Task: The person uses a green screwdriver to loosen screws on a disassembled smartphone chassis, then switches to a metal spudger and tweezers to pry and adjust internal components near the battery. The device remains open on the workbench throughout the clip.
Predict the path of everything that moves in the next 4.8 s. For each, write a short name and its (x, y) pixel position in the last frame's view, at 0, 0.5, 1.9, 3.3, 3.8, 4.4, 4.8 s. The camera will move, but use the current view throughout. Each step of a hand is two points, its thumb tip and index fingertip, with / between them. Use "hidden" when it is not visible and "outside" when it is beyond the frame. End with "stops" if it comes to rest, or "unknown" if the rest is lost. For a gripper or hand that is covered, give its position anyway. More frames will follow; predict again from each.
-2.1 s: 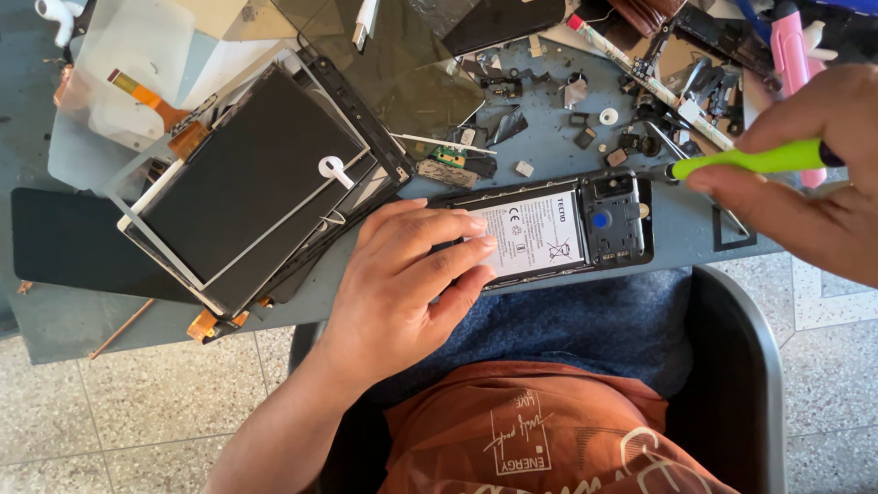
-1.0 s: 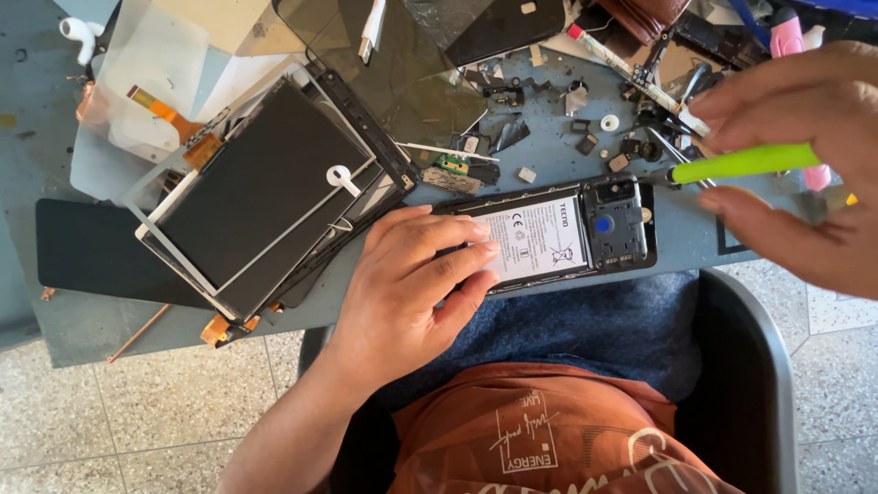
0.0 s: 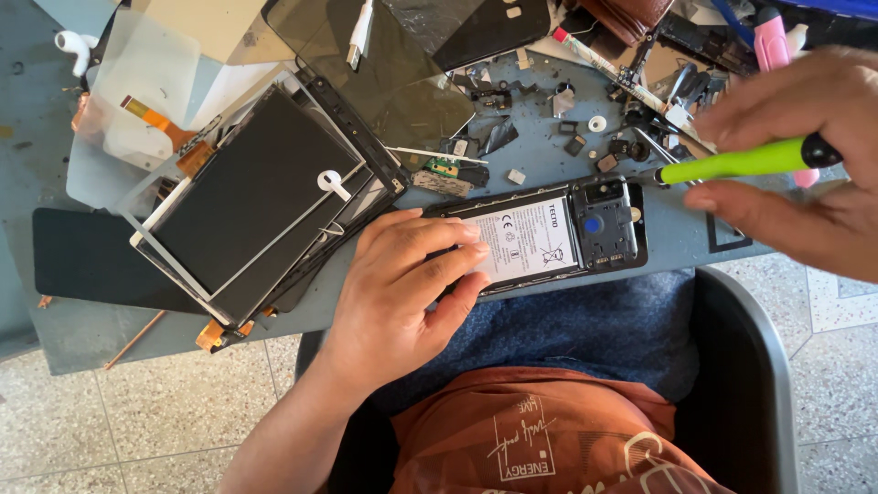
green screwdriver: (741, 163) (748, 170) (695, 252) hidden (582, 173) (616, 171) (800, 230)
left hand: (483, 279)/(480, 255) (482, 281)/(479, 256) (425, 349)/(380, 236) (398, 296)/(395, 292) (416, 298)/(414, 291) (431, 293)/(431, 288) (429, 289)/(436, 284)
right hand: (699, 199)/(733, 136) (726, 214)/(749, 162) (630, 289)/(641, 213) (757, 147)/(748, 133) (534, 194)/(545, 166) (561, 194)/(568, 162) (707, 230)/(726, 202)

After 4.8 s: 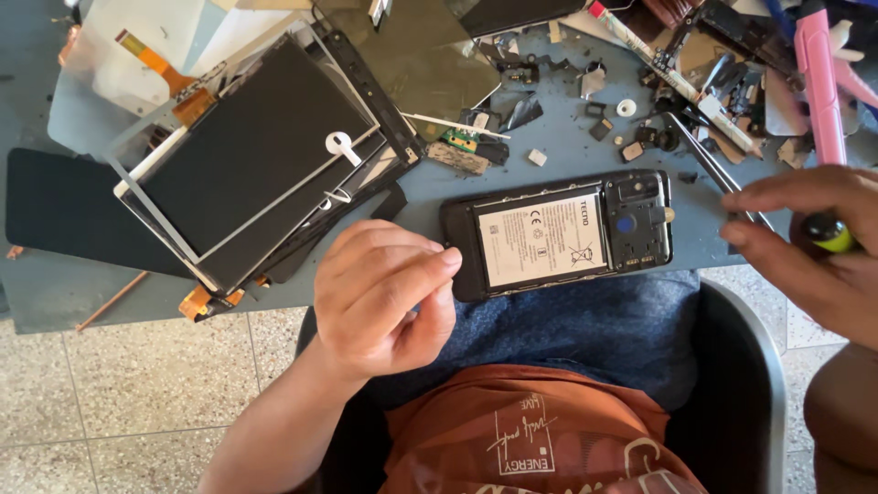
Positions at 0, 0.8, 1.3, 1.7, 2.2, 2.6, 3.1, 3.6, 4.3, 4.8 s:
green screwdriver: (830, 235) (804, 222) (805, 191) (748, 166) (848, 217) (835, 244) (822, 253) (798, 270) (769, 254) (785, 245)
left hand: (441, 266)/(451, 259) (460, 271)/(474, 257) (520, 297)/(503, 271) (525, 293)/(513, 268) (522, 291)/(509, 265) (532, 299)/(514, 256) (531, 291)/(518, 242) stops
right hand: (729, 230)/(752, 202) (731, 220)/(755, 205) (734, 186)/(755, 178) (680, 167)/(703, 144) (811, 183)/(799, 169) outside/(845, 214) outside/(858, 232) (762, 281)/(803, 230) (725, 279)/(753, 267) (753, 262)/(795, 229)

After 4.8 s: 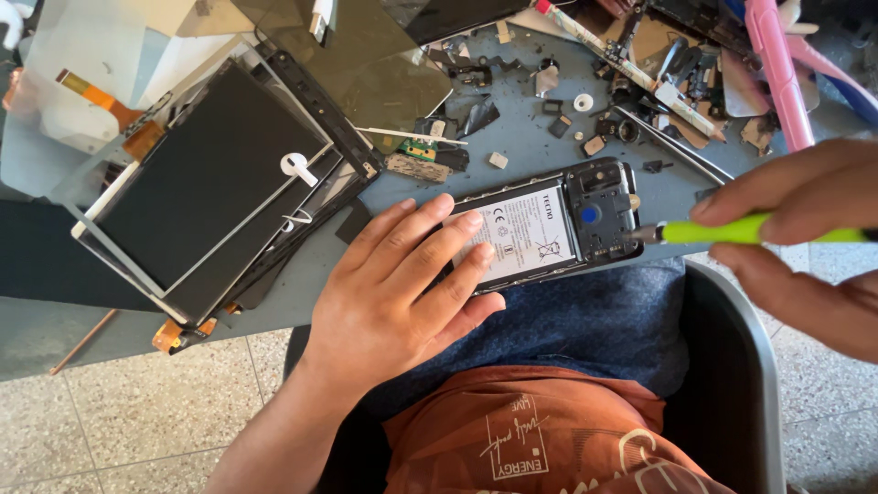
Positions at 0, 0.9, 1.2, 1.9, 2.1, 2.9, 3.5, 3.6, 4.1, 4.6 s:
green screwdriver: (748, 231) (787, 227) (708, 268) (666, 236) (663, 234) (778, 222) outside outside outside outside
open black smartphone with white battery: (528, 229) (524, 229) (536, 255) (534, 234) (532, 231) (533, 212) stops
left hand: (497, 297)/(481, 246) (494, 300)/(475, 254) (490, 317)/(490, 281) (488, 302)/(482, 257) (487, 301)/(481, 256) (489, 285)/(481, 248) (490, 273)/(462, 247) (491, 273)/(462, 246) (474, 270)/(458, 239) (469, 267)/(460, 236)
right hand: (719, 249)/(755, 214) (777, 215)/(770, 206) (649, 304)/(681, 211) (610, 282)/(622, 194) (602, 281)/(618, 191) (695, 227)/(724, 173) (810, 163)/(846, 138) (836, 155)/(876, 129) outside (817, 171)/(849, 144)

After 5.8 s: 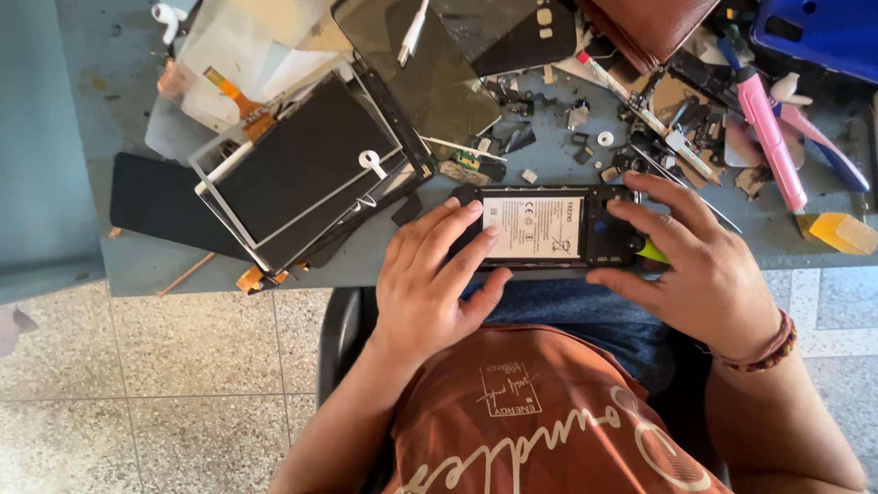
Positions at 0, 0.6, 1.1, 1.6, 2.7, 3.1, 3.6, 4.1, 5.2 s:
green screwdriver: (652, 252) (788, 257) (772, 216) (711, 121) (663, 94) stops
blue and pink toothbrush: (792, 117) (792, 117) (792, 117) (792, 117) (792, 117) (800, 123) outside (652, 264) (797, 246)
left hand: (500, 265)/(490, 232) (521, 262)/(517, 242) (533, 271)/(516, 234) (534, 270)/(517, 251) (579, 310)/(565, 298) (602, 298)/(598, 262) (594, 281)/(599, 248) (601, 280)/(601, 244) (598, 270)/(599, 246)
right hand: (595, 281)/(618, 207) (832, 238)/(764, 215) (811, 222)/(808, 214) (707, 145)/(715, 98) outside (824, 167)/(842, 140) outside (671, 296)/(667, 258) (798, 279)/(808, 240)

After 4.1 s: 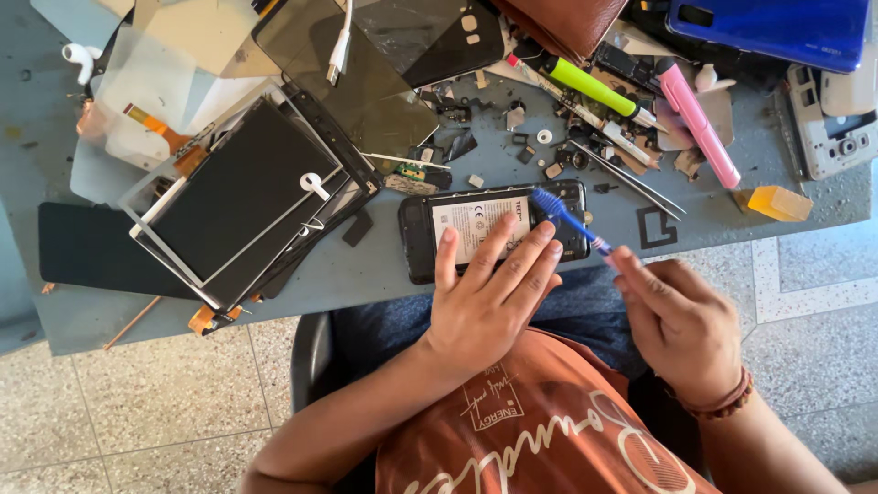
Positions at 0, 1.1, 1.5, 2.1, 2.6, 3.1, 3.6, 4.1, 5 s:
blue and pink toothbrush: (606, 254) (736, 221) (679, 226) (649, 231) (648, 218) (648, 212) (633, 218) (642, 224) (655, 215)
left hand: (559, 276)/(553, 241) (554, 267)/(551, 243) (550, 266)/(553, 244) (548, 262)/(551, 245) (546, 266)/(552, 246) (544, 266)/(551, 246) (544, 269)/(552, 246) stops
right hand: (628, 283)/(618, 247) (743, 253)/(746, 214) (686, 248)/(696, 221) (659, 252)/(665, 227) (675, 244)/(662, 212) (678, 240)/(667, 206) (654, 244)/(651, 210) (659, 245)/(651, 217) (677, 241)/(663, 217)

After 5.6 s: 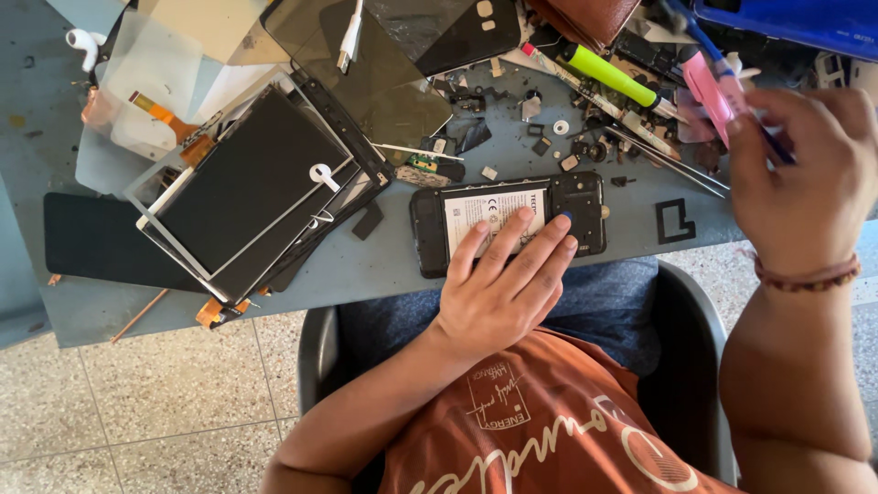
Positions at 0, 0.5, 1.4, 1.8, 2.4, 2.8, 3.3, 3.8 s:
metal tweezers: (669, 162) (667, 161) (684, 251) (687, 243) (675, 259) (666, 263) (660, 270) (651, 275)
right hand: (753, 142)/(757, 121) (675, 176)/(686, 152) (634, 228)/(668, 240) (631, 220)/(666, 236) (623, 232)/(659, 248) (614, 230)/(646, 254) (603, 225)/(639, 254) (605, 224)/(636, 256)

